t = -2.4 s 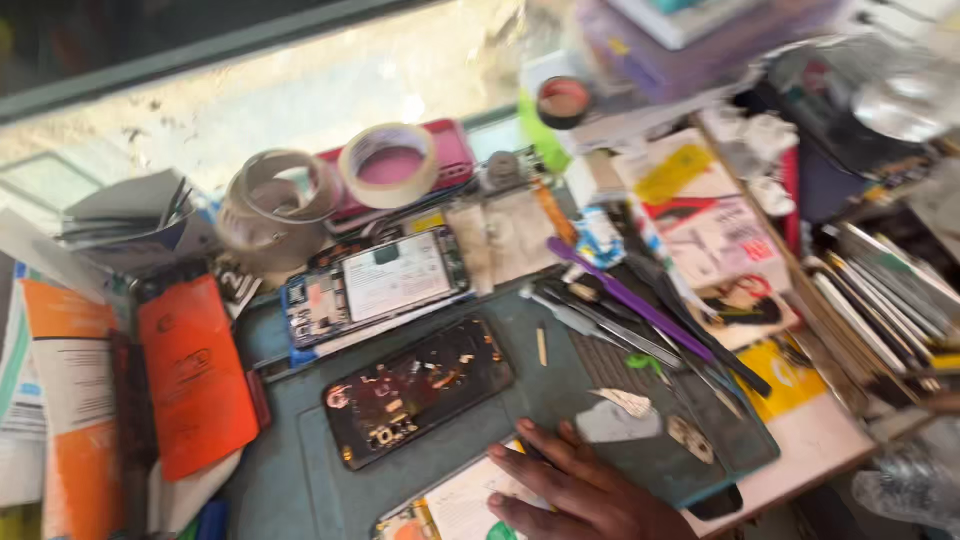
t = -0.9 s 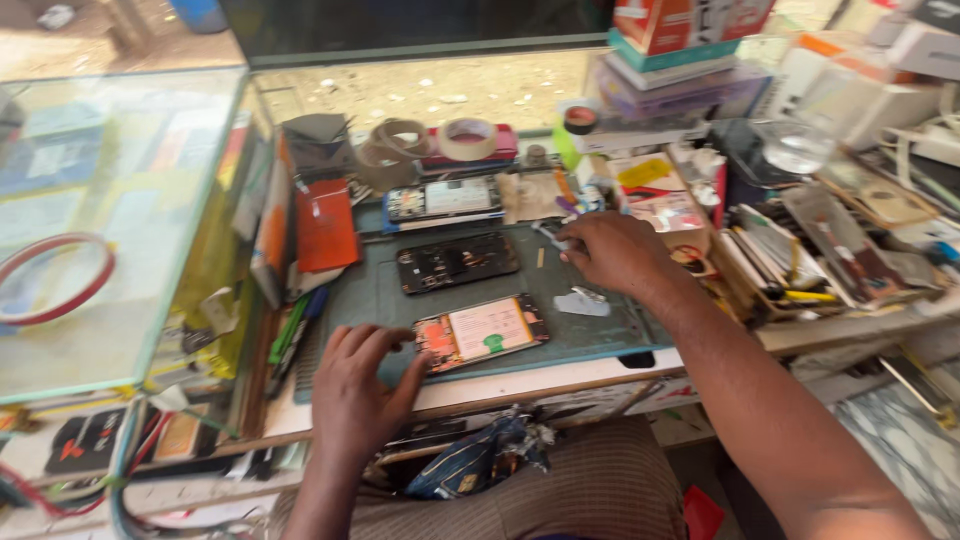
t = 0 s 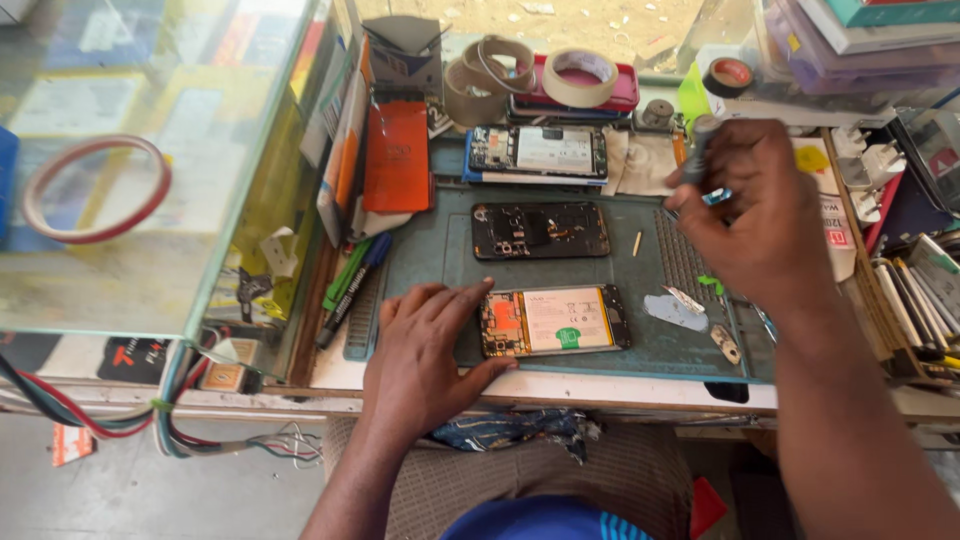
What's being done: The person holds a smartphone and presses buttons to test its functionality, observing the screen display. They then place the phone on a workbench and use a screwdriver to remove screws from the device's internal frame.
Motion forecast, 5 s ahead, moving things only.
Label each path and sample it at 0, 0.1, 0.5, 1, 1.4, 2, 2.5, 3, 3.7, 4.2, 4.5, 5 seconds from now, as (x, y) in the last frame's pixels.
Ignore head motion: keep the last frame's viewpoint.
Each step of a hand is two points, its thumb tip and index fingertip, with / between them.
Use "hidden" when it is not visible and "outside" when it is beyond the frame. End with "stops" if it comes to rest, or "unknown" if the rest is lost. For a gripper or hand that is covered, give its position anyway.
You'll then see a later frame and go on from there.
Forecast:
grey precision screwdriver: (694, 162) (666, 191) (578, 340) (554, 372) (557, 360) (527, 297) (527, 317) (515, 334) (517, 339) (517, 334) (543, 301) (531, 299)
opened smartphone with white battery and green sticker: (552, 321) (549, 321) (533, 319) stops
left hand: (513, 366)/(482, 276) (509, 363)/(479, 274) (497, 360)/(471, 278) stops
right hand: (678, 188)/(710, 145) (654, 223)/(685, 157) (577, 353)/(564, 330) (546, 378)/(521, 351) (548, 368)/(520, 346) (511, 312)/(511, 295) (523, 327)/(514, 304) (528, 340)/(522, 304) (530, 325)/(531, 309) (525, 339)/(523, 306) (532, 314)/(521, 292) (509, 321)/(517, 295)

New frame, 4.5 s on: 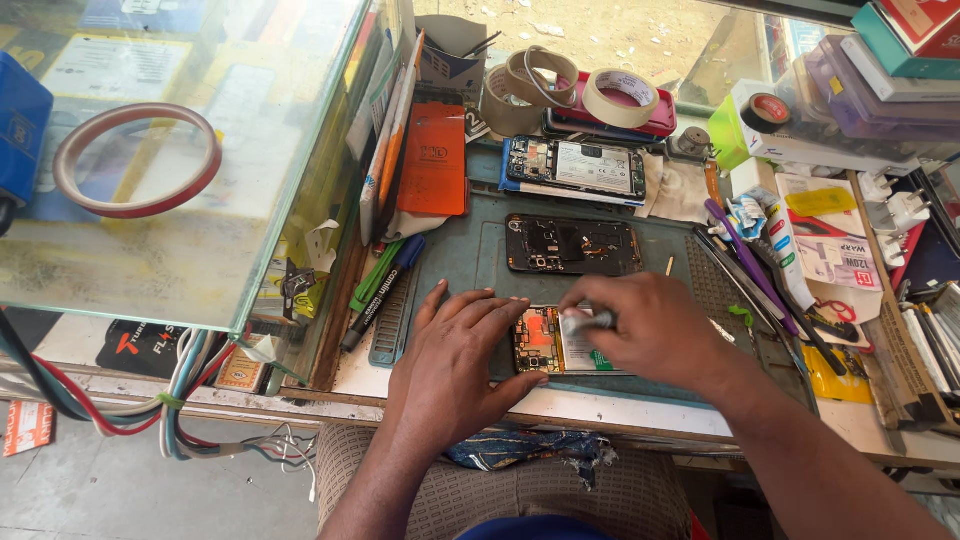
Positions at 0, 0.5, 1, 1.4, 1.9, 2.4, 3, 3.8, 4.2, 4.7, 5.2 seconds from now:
grey precision screwdriver: (588, 320) (575, 316) (572, 315) (568, 316) (574, 324) (571, 319) (575, 322) (615, 360) (631, 360) (636, 340) (624, 327)
left hand: (543, 381)/(519, 298) (543, 380)/(519, 296) (545, 379)/(520, 296) (545, 381)/(523, 301) (544, 380)/(522, 300) (543, 380)/(524, 300) (543, 380)/(524, 302) (542, 378)/(527, 297) (548, 377)/(536, 293) (563, 373)/(543, 285) (572, 375)/(548, 286)
right hand: (579, 332)/(568, 308) (553, 337)/(561, 310) (559, 336)/(559, 313) (554, 335)/(557, 314) (563, 338)/(558, 316) (559, 334)/(556, 308) (566, 336)/(556, 308) (607, 372)/(598, 345) (621, 357)/(623, 335) (637, 356)/(633, 322) (639, 342)/(622, 294)

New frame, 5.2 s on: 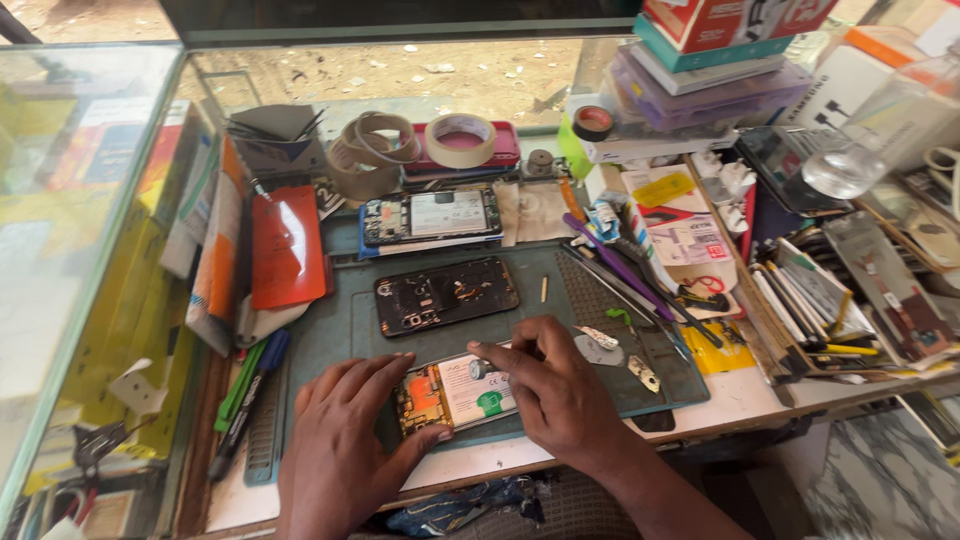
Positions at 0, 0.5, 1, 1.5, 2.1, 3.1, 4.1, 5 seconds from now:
grey precision screwdriver: (489, 369) (484, 374) (492, 367) (524, 351) (554, 341) (565, 352) (549, 352) (546, 352)
left hand: (449, 433)/(408, 351) (443, 434)/(408, 350) (445, 432)/(408, 356) (399, 404)/(396, 361) (416, 418)/(406, 371) (402, 417)/(414, 381) (411, 425)/(420, 380) (415, 421)/(421, 388)
right hand: (512, 377)/(474, 341) (506, 385)/(478, 349) (504, 381)/(485, 345) (517, 364)/(510, 328) (535, 358)/(538, 328) (562, 360)/(544, 341) (546, 360)/(532, 345) (544, 360)/(530, 344)

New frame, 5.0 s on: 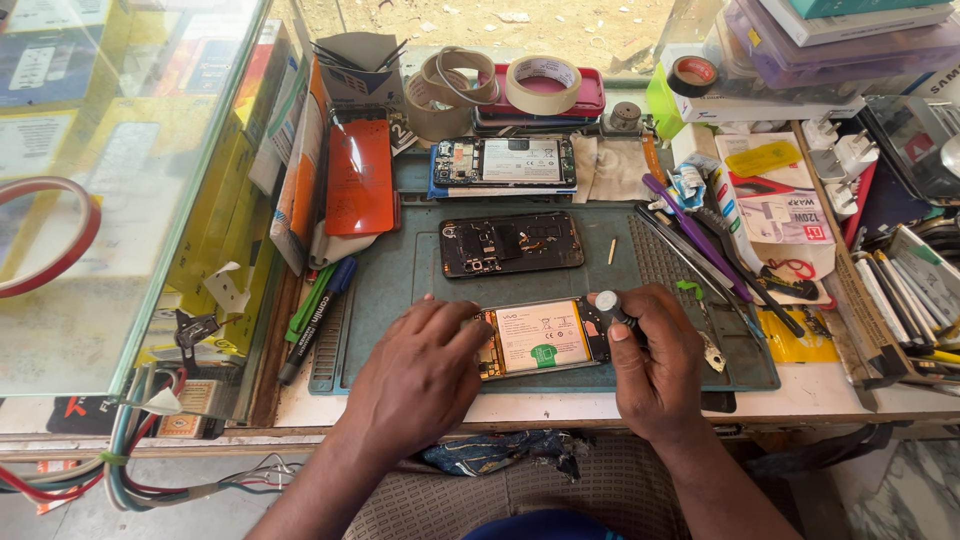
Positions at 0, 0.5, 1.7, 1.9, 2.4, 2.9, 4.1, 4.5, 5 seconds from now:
grey precision screwdriver: (617, 310) (613, 311) (610, 310) (616, 308) (604, 337) (605, 333) (649, 334) (643, 307) (639, 305)
left hand: (470, 361)/(478, 331) (466, 366)/(478, 324) (493, 369)/(482, 319) (502, 373)/(466, 295) (509, 383)/(443, 303) (507, 385)/(442, 311) (501, 387)/(438, 306) (501, 387)/(437, 311) (498, 378)/(437, 304)
right hand: (614, 318)/(599, 301) (614, 318)/(598, 300) (609, 318)/(597, 308) (614, 315)/(599, 302) (584, 318)/(580, 301) (601, 335)/(596, 312) (613, 311)/(623, 323) (620, 307)/(627, 301) (616, 308)/(613, 288)

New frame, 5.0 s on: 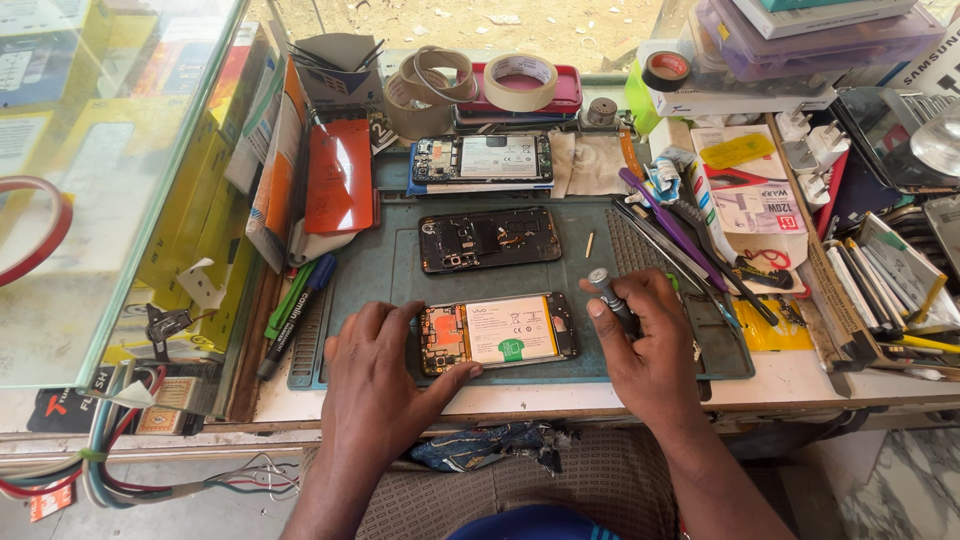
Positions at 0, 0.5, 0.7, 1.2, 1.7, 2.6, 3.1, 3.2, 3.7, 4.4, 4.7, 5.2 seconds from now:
grey precision screwdriver: (612, 299) (606, 298) (603, 292) (625, 301) (624, 304) (622, 300) (614, 308) (613, 308) (600, 323) (600, 318) stops
right hand: (589, 302)/(587, 283) (585, 312)/(599, 289) (589, 314)/(599, 291) (604, 315)/(639, 259) (595, 319)/(637, 266) (599, 311)/(635, 261) (592, 321)/(620, 268) (589, 322)/(615, 271) (571, 336)/(603, 292) (571, 334)/(596, 284) (583, 328)/(597, 276) (616, 311)/(604, 265)

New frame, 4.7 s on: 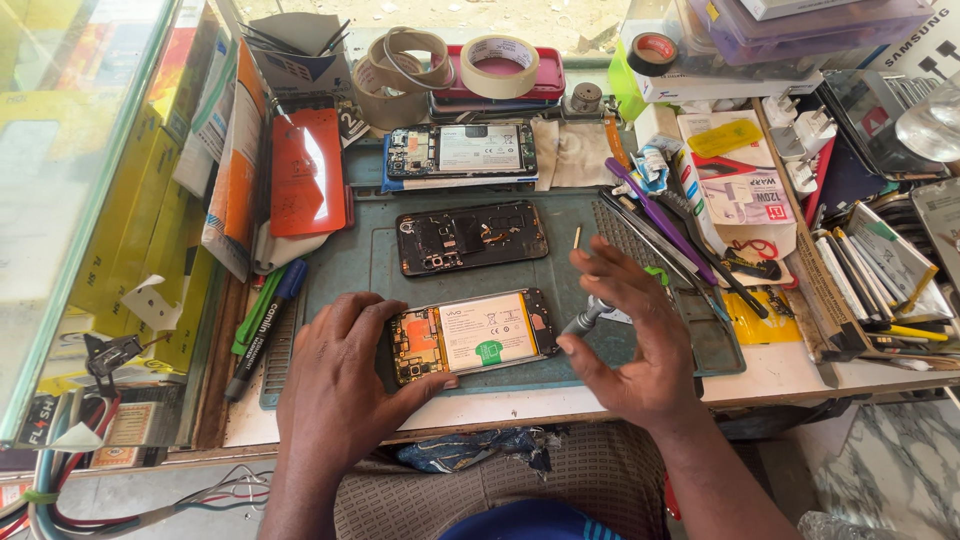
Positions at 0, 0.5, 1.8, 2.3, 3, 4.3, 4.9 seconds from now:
right hand: (569, 334)/(583, 281) (603, 316)/(590, 269) (584, 326)/(591, 275) (568, 334)/(589, 267) (586, 330)/(619, 255) (559, 345)/(584, 284) (549, 354)/(569, 294)

